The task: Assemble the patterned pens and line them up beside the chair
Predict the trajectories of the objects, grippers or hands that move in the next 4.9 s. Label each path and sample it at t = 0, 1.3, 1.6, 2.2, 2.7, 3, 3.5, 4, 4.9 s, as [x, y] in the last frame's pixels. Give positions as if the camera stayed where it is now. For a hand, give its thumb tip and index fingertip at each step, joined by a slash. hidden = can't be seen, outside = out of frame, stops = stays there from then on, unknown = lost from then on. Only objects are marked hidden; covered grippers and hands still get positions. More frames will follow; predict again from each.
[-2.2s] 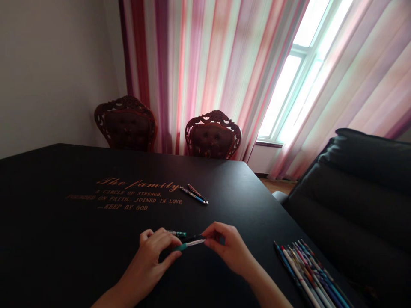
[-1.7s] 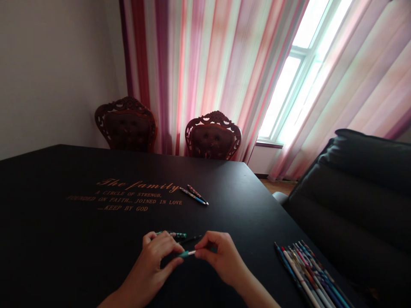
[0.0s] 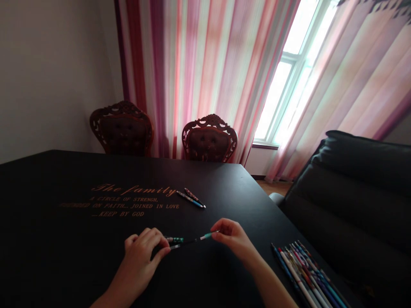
teal patterned pen barrel: [173, 240] [171, 239] [174, 247] [174, 242] [174, 245] [174, 242] [175, 244] [177, 234] [201, 223]
teal pen grip section: [207, 235] [206, 233] [200, 239] [198, 236] [199, 239] [199, 237] [198, 240] [201, 234] [220, 232]
dark ink refill: [187, 242] [194, 236] hidden hidden hidden hidden hidden hidden hidden
left hand: [169, 248]/[167, 250] [166, 243]/[167, 241] [173, 250]/[173, 247] [172, 246]/[172, 243] [173, 247]/[172, 244] [172, 246]/[171, 243] [172, 248]/[172, 244] [159, 227]/[172, 228] [161, 228]/[172, 230]
right hand: [211, 236]/[212, 233] [211, 235]/[212, 233] [203, 244]/[205, 237] [206, 233]/[205, 238] [207, 230]/[210, 247] [210, 226]/[208, 246] [206, 228]/[208, 251] [202, 239]/[204, 237] [224, 239]/[226, 240]

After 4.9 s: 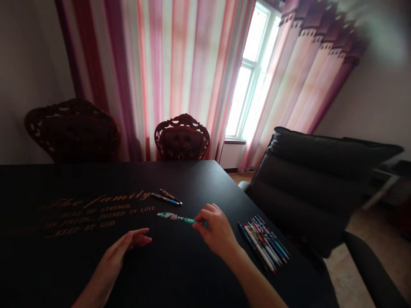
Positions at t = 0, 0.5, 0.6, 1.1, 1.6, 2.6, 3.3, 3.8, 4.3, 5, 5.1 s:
teal patterned pen barrel: [171, 216] [242, 238] [243, 239] [235, 237] stops
teal pen grip section: [189, 221] [254, 255] stops
blue pen's patterned barrel: [161, 198] [161, 198] [161, 198] [161, 198] [157, 198] [155, 244] [156, 246] [155, 245] [155, 244] [145, 242] [144, 244]
blue pen grip section: [175, 202] [175, 202] [175, 202] [175, 202] [166, 203] hidden [170, 240] [169, 241] [172, 237] [183, 228] [178, 231]
left hand: [134, 231]/[148, 231] [140, 234]/[150, 236] [141, 235]/[151, 237] [140, 236]/[152, 241] [139, 237]/[151, 245] [150, 248]/[153, 249] [153, 251]/[156, 247] [152, 251]/[155, 247] [153, 249]/[155, 246] [136, 247]/[146, 239] [142, 247]/[146, 239]
right hand: [196, 226]/[197, 227] [255, 260]/[257, 263] [255, 260]/[257, 262] [214, 236]/[213, 233] [167, 206]/[167, 201] [164, 239]/[166, 241] [173, 236]/[172, 237] [172, 238]/[171, 238] [175, 230]/[174, 233] [185, 220]/[186, 223] [180, 226]/[179, 227]

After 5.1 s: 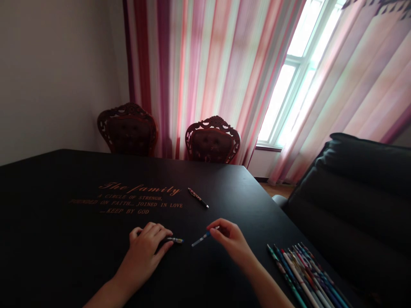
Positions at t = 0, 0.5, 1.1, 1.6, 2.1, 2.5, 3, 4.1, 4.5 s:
blue pen's patterned barrel: [174, 240] [165, 240] [152, 241] stops
blue pen grip section: [206, 235] [213, 227] [191, 262] [190, 269] [189, 274] [189, 275] [189, 276] [187, 281] [187, 280]
left hand: [171, 242]/[175, 235] [174, 251]/[176, 252] [193, 285]/[196, 253] [189, 290]/[191, 263] [189, 296]/[190, 270] [189, 296]/[190, 269] [193, 300]/[190, 270] [187, 297]/[188, 274] [188, 296]/[187, 275]
right hand: [210, 231]/[208, 232] [216, 220]/[212, 224] [197, 245]/[193, 250] [192, 250]/[191, 257] [191, 254]/[192, 263] [192, 252]/[192, 262] [190, 253]/[192, 262] [189, 266]/[192, 264] [190, 264]/[192, 262]

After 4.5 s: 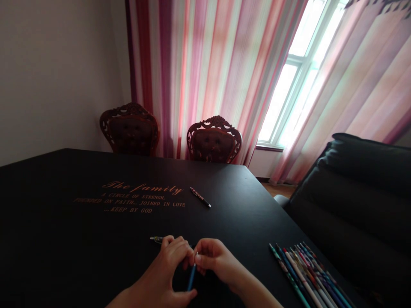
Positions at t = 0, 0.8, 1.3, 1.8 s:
right hand: [194, 262]/[196, 260] [195, 257]/[196, 256] [195, 254]/[197, 255] [196, 254]/[198, 254]

